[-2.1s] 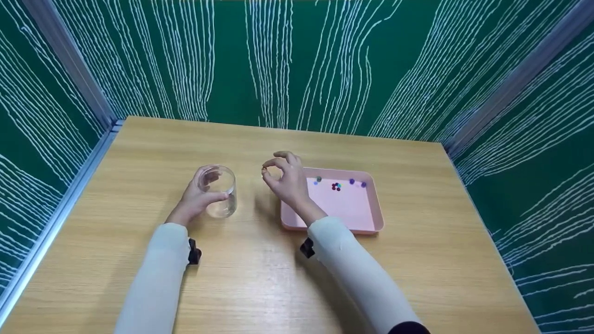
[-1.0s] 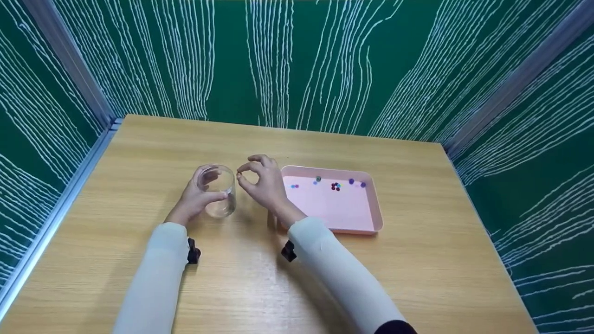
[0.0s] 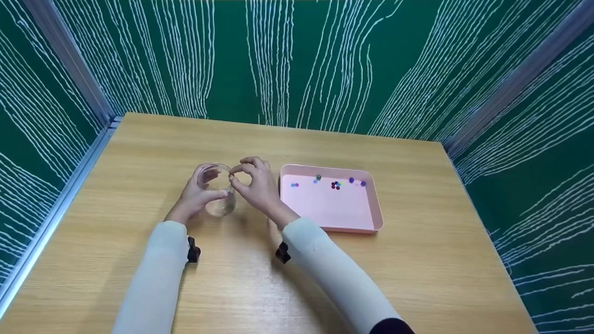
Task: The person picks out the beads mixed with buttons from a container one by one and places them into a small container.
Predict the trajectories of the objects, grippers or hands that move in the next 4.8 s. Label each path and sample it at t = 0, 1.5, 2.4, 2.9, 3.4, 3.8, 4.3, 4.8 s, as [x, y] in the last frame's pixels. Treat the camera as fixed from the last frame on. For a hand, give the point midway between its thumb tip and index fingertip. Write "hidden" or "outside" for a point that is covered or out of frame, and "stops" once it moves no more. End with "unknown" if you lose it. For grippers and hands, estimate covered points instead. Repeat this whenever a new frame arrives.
right hand: [243, 173] [251, 176] [260, 174] [269, 171] [277, 172] [284, 172] [293, 171] [305, 172]

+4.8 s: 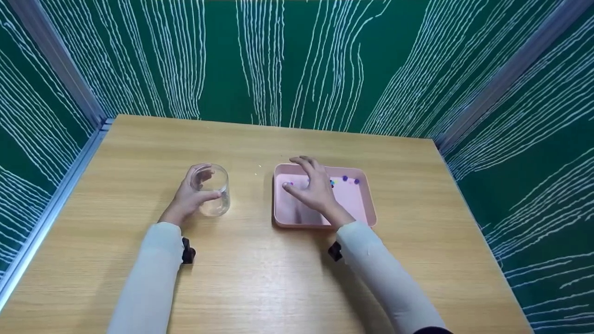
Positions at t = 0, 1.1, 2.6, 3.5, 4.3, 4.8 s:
right hand: [298, 170] [327, 169] [359, 175] [368, 177] stops

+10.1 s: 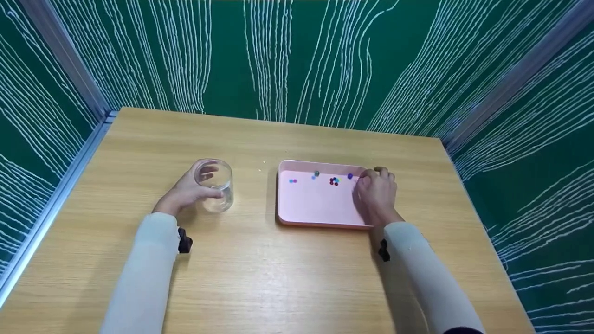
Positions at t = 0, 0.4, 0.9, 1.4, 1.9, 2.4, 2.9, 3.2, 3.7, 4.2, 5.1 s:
purple bead: [358, 176] [354, 176] [351, 176] [349, 175] [346, 174] [341, 174] [336, 174] [333, 173] [328, 173] [322, 173] [302, 170]
right hand: [373, 176] [371, 174] [367, 173] [363, 173] [360, 172] [355, 173] [349, 172] [347, 172] [342, 171] [336, 171] [315, 168]

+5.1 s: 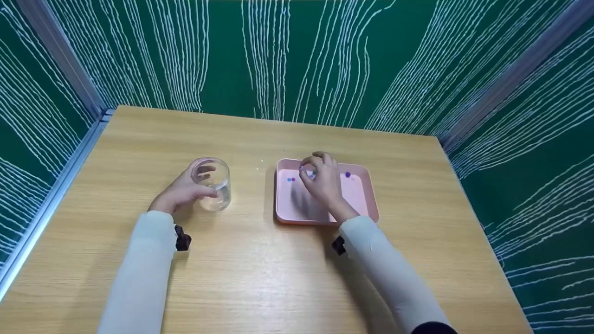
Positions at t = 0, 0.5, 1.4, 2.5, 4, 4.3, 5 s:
purple bead: [301, 168] [294, 164] [286, 160] [263, 161] [224, 174] stops
right hand: [313, 166] [306, 162] [298, 159] [275, 158] [235, 172] stops

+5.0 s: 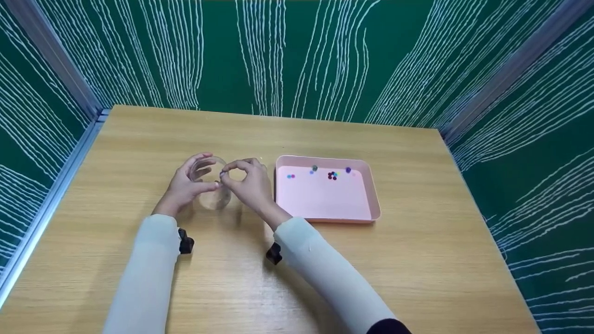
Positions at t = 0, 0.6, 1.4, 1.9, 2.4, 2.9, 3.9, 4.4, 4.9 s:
right hand: [234, 172] [235, 171] [245, 164] [250, 166] [261, 163] [279, 158] [305, 151] [323, 149] [342, 150]

